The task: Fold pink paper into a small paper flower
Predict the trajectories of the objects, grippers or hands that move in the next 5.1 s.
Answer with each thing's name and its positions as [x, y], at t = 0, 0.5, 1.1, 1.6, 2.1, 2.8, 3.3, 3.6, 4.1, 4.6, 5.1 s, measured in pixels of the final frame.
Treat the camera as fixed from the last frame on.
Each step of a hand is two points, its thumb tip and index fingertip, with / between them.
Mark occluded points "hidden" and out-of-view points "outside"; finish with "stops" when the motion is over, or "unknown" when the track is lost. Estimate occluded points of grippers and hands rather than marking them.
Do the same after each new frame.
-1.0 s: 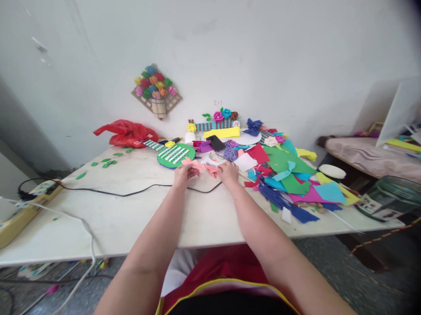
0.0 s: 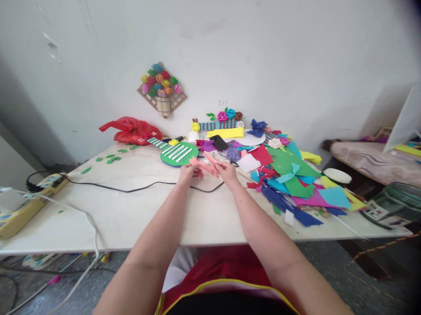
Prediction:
bunch of pink paper strips: [198, 164] [203, 166] [204, 167] [204, 167] [204, 167] [203, 166] [204, 167] [203, 167] [201, 165] [202, 165] [208, 166]
pink paper strip: [211, 160] [205, 166] hidden hidden hidden hidden hidden hidden hidden hidden hidden
right hand: [215, 165]/[213, 165] [210, 170]/[208, 170] [210, 170]/[207, 168] [210, 170]/[208, 169] [209, 170]/[209, 168] [209, 171]/[210, 168] [210, 169]/[209, 169] [209, 169]/[207, 168] [207, 173]/[203, 167] [207, 171]/[204, 168] [214, 167]/[212, 169]

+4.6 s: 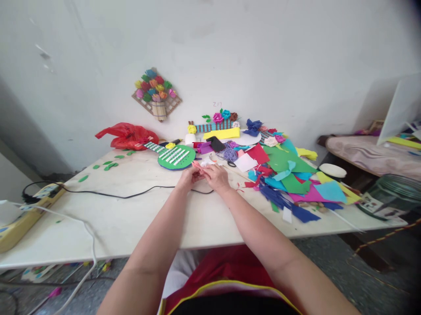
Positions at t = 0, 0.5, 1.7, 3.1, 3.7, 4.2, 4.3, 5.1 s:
left hand: [200, 170]/[201, 170] [202, 171]/[205, 169] [204, 172]/[200, 168] [203, 170]/[198, 166] [202, 169]/[198, 164] [203, 167]/[203, 166] [203, 167]/[203, 167] [203, 167]/[196, 162]
right hand: [204, 173]/[201, 170] [211, 169]/[210, 171] [205, 173]/[205, 175] [206, 172]/[207, 169] [206, 172]/[206, 177] [207, 172]/[205, 176] [206, 172]/[205, 176] [207, 173]/[202, 174]

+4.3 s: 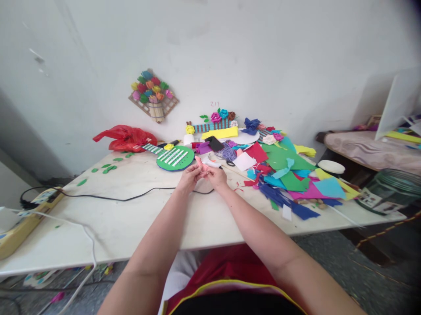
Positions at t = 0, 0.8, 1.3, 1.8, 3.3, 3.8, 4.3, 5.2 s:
left hand: [202, 167]/[202, 167] [201, 167]/[195, 162] [203, 169]/[202, 166] [194, 166]/[193, 163] [200, 166]/[199, 168] [199, 169]/[199, 170] [204, 171]/[203, 172] [197, 166]/[197, 168]
right hand: [205, 172]/[204, 176] [206, 173]/[201, 174] [206, 173]/[203, 177] [207, 173]/[203, 172] [203, 173]/[203, 174] [200, 174]/[200, 175] [206, 170]/[206, 169] [218, 172]/[217, 173]

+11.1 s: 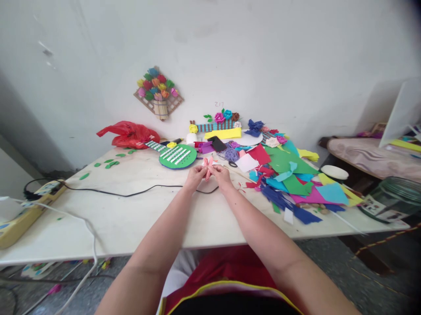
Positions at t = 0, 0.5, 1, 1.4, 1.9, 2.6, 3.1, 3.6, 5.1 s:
left hand: [211, 167]/[210, 172] [209, 169]/[208, 169] [207, 168]/[202, 165] [207, 171]/[206, 169] [209, 172]/[208, 170] [209, 172]/[210, 168] [210, 172]/[211, 168] [210, 171]/[212, 168] [208, 175]/[210, 164]

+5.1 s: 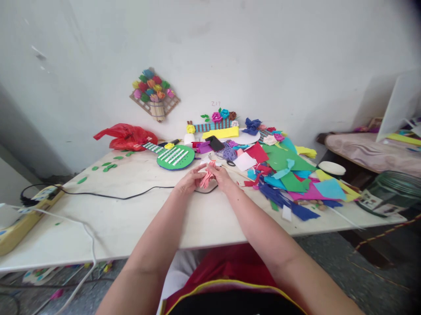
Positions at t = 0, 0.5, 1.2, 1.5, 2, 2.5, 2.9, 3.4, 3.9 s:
bunch of pink paper strips: [208, 174] [206, 173] [204, 173] [204, 173] [208, 167] [209, 166] [211, 164] stops
left hand: [206, 175]/[207, 164] [204, 173]/[206, 162] [202, 175]/[208, 163] [200, 162]/[211, 168] [208, 169]/[209, 171] [208, 167]/[208, 172] [209, 166]/[207, 172] [210, 167]/[207, 174] [211, 169]/[208, 174]

